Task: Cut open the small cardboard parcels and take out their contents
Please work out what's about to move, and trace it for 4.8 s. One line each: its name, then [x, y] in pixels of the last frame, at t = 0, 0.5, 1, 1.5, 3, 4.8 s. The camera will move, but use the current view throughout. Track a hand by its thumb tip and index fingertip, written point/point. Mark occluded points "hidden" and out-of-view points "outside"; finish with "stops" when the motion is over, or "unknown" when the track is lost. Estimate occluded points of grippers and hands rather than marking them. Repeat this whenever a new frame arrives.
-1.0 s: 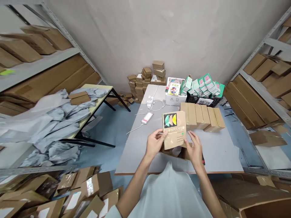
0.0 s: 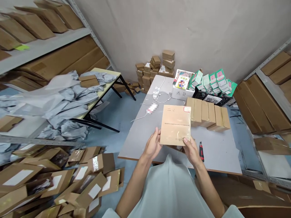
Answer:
tan book with colorful cover design: [176, 125] [173, 125] [175, 124] [172, 135] [174, 137] [174, 129]
left hand: [159, 127]/[169, 130] [161, 127]/[162, 125] [178, 138]/[181, 134] [162, 130]/[166, 132] [166, 136]/[165, 129] [164, 134]/[162, 124]
right hand: [184, 138]/[179, 131] [180, 135]/[184, 124] [178, 130]/[175, 133] [182, 134]/[176, 133] [183, 139]/[183, 135] [180, 132]/[181, 129]

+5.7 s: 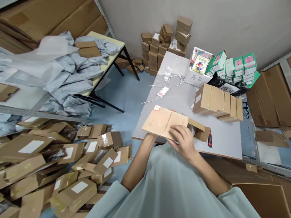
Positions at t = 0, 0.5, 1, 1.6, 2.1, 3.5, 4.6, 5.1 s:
tan book with colorful cover design: [165, 123] [184, 109] [191, 83] [201, 59] stops
opened empty cardboard box: [197, 130] [197, 130] [197, 130] [197, 130] [197, 130] [197, 130] [151, 155] [106, 199]
right hand: [168, 138]/[167, 132] [188, 115]/[188, 115] [195, 86]/[196, 86] [204, 67]/[206, 67] [179, 86]/[179, 85] [216, 140]/[213, 140] [162, 143]/[159, 141] [124, 175]/[124, 173]

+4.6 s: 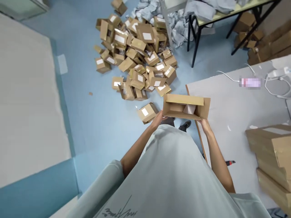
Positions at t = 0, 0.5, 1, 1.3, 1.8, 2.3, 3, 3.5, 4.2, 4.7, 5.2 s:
opened empty cardboard box: [185, 107] [144, 94] [123, 85] [123, 85] hidden hidden hidden hidden hidden hidden hidden
small taped cardboard parcel with white label: [274, 191] [274, 191] [274, 191] [274, 191] [274, 191] [274, 191] [274, 191] [274, 191] [288, 187] [266, 196] [226, 157]
left hand: [164, 108]/[168, 108] [126, 101]/[133, 101] [115, 92]/[121, 94] [144, 92]/[145, 95] [192, 116]/[189, 114] [237, 178]/[230, 168] [257, 191]/[245, 181] [279, 192]/[267, 180] [265, 184]/[254, 171] [265, 182]/[255, 170] [245, 141]/[240, 138]
right hand: [198, 112]/[196, 109] [160, 96]/[160, 96] [139, 88]/[141, 91] [161, 96]/[162, 99] [200, 139]/[197, 135] [229, 176]/[227, 168] [237, 184]/[235, 180] [272, 185]/[280, 194] [276, 177]/[288, 197] [263, 194]/outside [231, 178]/[248, 183]

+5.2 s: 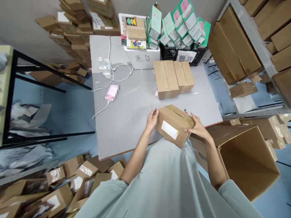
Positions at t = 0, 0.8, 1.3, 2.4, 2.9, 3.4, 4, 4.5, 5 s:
small taped cardboard parcel with white label: [174, 125] [161, 122] [164, 126] [162, 119] [165, 120] [163, 116] [162, 115] stops
left hand: [158, 110]/[159, 111] [147, 131]/[144, 130] [146, 129]/[142, 125] [143, 134]/[150, 135] [150, 127]/[148, 126] [145, 126]/[144, 125] [153, 130]/[152, 128] [151, 128]/[148, 124] [149, 126]/[149, 126]
right hand: [185, 130]/[190, 112] [173, 132]/[178, 115] [176, 123]/[178, 114] [181, 122]/[178, 123] [179, 114]/[177, 114] [181, 112]/[178, 112] [177, 120]/[175, 116] [175, 119]/[173, 114] [175, 123]/[173, 118]

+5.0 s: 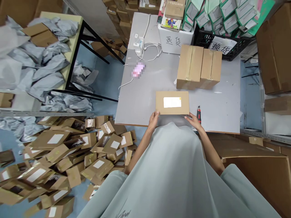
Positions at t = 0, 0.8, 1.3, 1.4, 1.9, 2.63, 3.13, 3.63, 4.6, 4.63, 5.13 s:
small taped cardboard parcel with white label: [172, 102] [169, 108] [177, 102] [178, 101] [180, 101] [172, 103] [155, 104] [153, 105] [169, 108] stops
larger taped cardboard parcel: [190, 67] [190, 67] [190, 67] [190, 67] [190, 67] [190, 67] [190, 67] [190, 67] [190, 67] [188, 65] [208, 70]
narrow taped cardboard parcel: [211, 68] [211, 68] [211, 68] [211, 68] [211, 68] [211, 68] [211, 68] [211, 68] [211, 68] [210, 66] [230, 72]
left hand: [158, 110]/[159, 110] [154, 108]/[153, 105] [168, 106]/[168, 101] [174, 107]/[175, 101] [185, 109]/[187, 100] [156, 103]/[156, 102] [139, 104]/[140, 106] [137, 103]/[139, 107] [176, 75]/[171, 71] [178, 75]/[173, 71] [199, 79]/[195, 74]
right hand: [184, 116]/[184, 111] [183, 112]/[184, 103] [190, 108]/[194, 102] [193, 107]/[196, 102] [198, 107]/[200, 104] [184, 108]/[190, 102] [147, 111]/[157, 101] [135, 114]/[146, 102] [212, 76]/[216, 78] [212, 76]/[216, 78] [226, 84]/[228, 84]

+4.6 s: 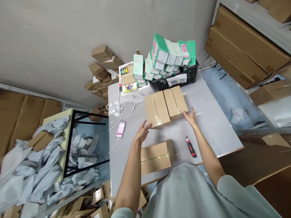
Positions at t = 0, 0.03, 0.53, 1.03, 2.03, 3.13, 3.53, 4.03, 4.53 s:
larger taped cardboard parcel: [157, 110] [157, 109] [176, 104] [179, 99] stops
narrow taped cardboard parcel: [176, 102] [175, 102] [195, 96] [197, 93] stops
red and black utility knife: [191, 147] [191, 147] [191, 147] [191, 147] [173, 144] [145, 163] [156, 158] [178, 149] [185, 148]
left hand: [149, 123]/[146, 120] [151, 122]/[148, 118] [172, 116]/[168, 111] [175, 124]/[169, 118] [146, 172]/[141, 149] [148, 167]/[142, 147] [146, 170]/[141, 148] [144, 156]/[140, 146] [150, 154]/[141, 146]
right hand: [182, 108]/[187, 105] [182, 108]/[187, 105] [200, 105]/[203, 102] [194, 122]/[199, 119] [170, 145]/[174, 142] [140, 166]/[145, 162] [150, 160]/[155, 159] [171, 150]/[174, 151] [177, 150]/[179, 151]

